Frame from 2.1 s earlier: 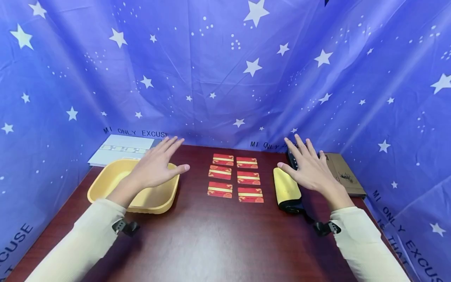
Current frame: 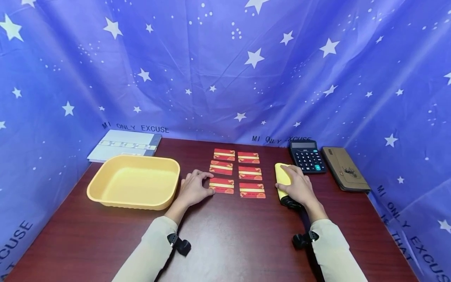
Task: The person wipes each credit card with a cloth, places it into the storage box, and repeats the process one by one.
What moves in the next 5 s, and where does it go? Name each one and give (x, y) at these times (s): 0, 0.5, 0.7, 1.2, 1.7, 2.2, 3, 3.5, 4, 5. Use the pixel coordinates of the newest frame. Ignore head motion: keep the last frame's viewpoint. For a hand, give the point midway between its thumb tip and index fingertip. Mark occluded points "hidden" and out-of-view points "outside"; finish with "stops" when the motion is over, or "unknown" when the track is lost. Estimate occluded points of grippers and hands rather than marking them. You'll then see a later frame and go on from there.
red credit card: (221, 186) (221, 184) (221, 184) (224, 175) (228, 162) (228, 161) (226, 163) (225, 164) (229, 158) (230, 158)
folded yellow and black cloth: (286, 183) (288, 184) (290, 184) (286, 176) (268, 170) (252, 174) (239, 179) (243, 178) (258, 172) (261, 170)
left hand: (217, 185) (217, 186) (217, 185) (218, 174) (222, 162) (222, 160) (229, 163) (227, 161) (218, 155) (221, 159)
right hand: (283, 175) (286, 176) (289, 175) (284, 168) (267, 163) (250, 166) (236, 174) (239, 171) (254, 163) (259, 162)

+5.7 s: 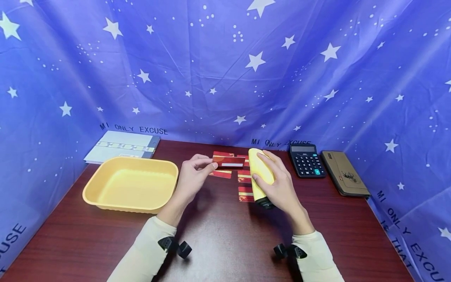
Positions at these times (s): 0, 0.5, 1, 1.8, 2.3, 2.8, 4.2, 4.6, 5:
red credit card: (229, 163) (230, 163) (230, 163) (229, 165) (226, 165) (226, 166) (208, 159) (179, 160) (158, 168)
folded yellow and black cloth: (261, 175) (264, 174) (260, 175) (248, 182) (241, 185) (243, 183) (263, 175) stops
left hand: (219, 164) (220, 160) (219, 160) (227, 164) (230, 166) (228, 166) (196, 154) (165, 153) (147, 161)
right hand: (259, 166) (261, 165) (257, 166) (244, 174) (238, 177) (240, 175) (260, 166) stops

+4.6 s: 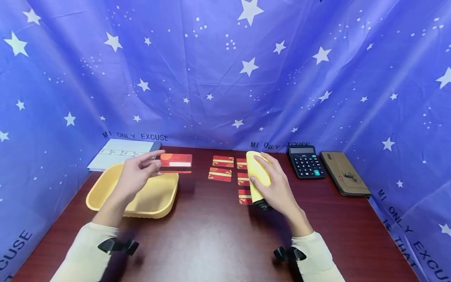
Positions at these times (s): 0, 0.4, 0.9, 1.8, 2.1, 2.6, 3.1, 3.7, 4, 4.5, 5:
red credit card: (176, 163) (156, 171) (150, 179) (145, 182) (146, 188) stops
folded yellow and black cloth: (259, 178) (258, 178) (259, 179) (258, 179) (258, 179) (262, 177) (269, 174) (283, 169) (286, 168) stops
left hand: (164, 158) (147, 166) (140, 174) (134, 176) (134, 176) (152, 172) (196, 181) (233, 192) (237, 192) (246, 194) (246, 197)
right hand: (256, 168) (256, 169) (256, 169) (256, 169) (255, 170) (259, 168) (266, 165) (281, 160) (285, 159) stops

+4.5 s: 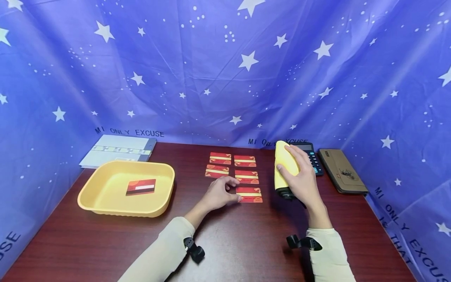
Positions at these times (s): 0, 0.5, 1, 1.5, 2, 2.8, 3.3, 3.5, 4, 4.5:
red credit card: (249, 195) (249, 195) (250, 195) (249, 194) (238, 190) (227, 164) (227, 162) (225, 162) (228, 164) (227, 165)
folded yellow and black cloth: (287, 167) (287, 167) (286, 167) (284, 167) (284, 167) (274, 171) (263, 174) (259, 175) (254, 178) (248, 181)
left hand: (244, 192) (243, 196) (243, 197) (242, 195) (232, 187) (218, 164) (220, 162) (219, 162) (223, 163) (227, 165)
right hand: (286, 157) (286, 157) (285, 157) (283, 157) (283, 158) (272, 160) (261, 165) (257, 166) (250, 169) (245, 172)

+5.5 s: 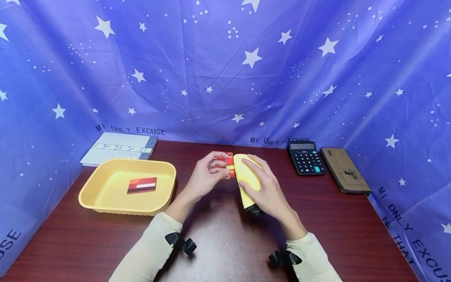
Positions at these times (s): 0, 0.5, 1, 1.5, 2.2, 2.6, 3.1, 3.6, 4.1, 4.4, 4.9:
red credit card: (230, 167) (233, 164) (230, 159) (230, 160) (230, 161) (230, 157) (230, 160) (230, 158) (230, 160) (231, 162) (234, 163)
folded yellow and black cloth: (247, 182) (255, 178) (260, 176) (260, 176) stops
left hand: (232, 166) (225, 162) (219, 158) (221, 160) (220, 157) (219, 157) (220, 160) (221, 156) (220, 158) (222, 160) (226, 162)
right hand: (244, 173) (253, 168) (258, 166) (258, 167) (257, 167) (257, 167) (257, 167) (257, 168) (257, 167) (256, 167) (254, 168)

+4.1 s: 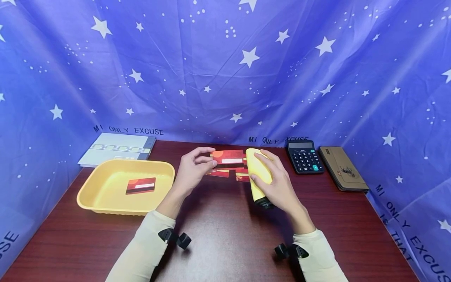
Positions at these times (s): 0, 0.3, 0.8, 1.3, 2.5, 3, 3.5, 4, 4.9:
red credit card: (228, 159) (230, 161) (233, 163) (231, 165) (228, 166) (234, 167) (235, 166) (219, 155) (154, 168)
folded yellow and black cloth: (259, 175) (257, 175) (256, 177) (250, 180) (244, 184) (254, 178) (262, 174) stops
left hand: (219, 158) (221, 160) (225, 162) (229, 164) (231, 166) (231, 166) (227, 164) (207, 151) (141, 165)
right hand: (256, 166) (254, 166) (253, 168) (246, 171) (241, 174) (250, 168) (258, 165) stops

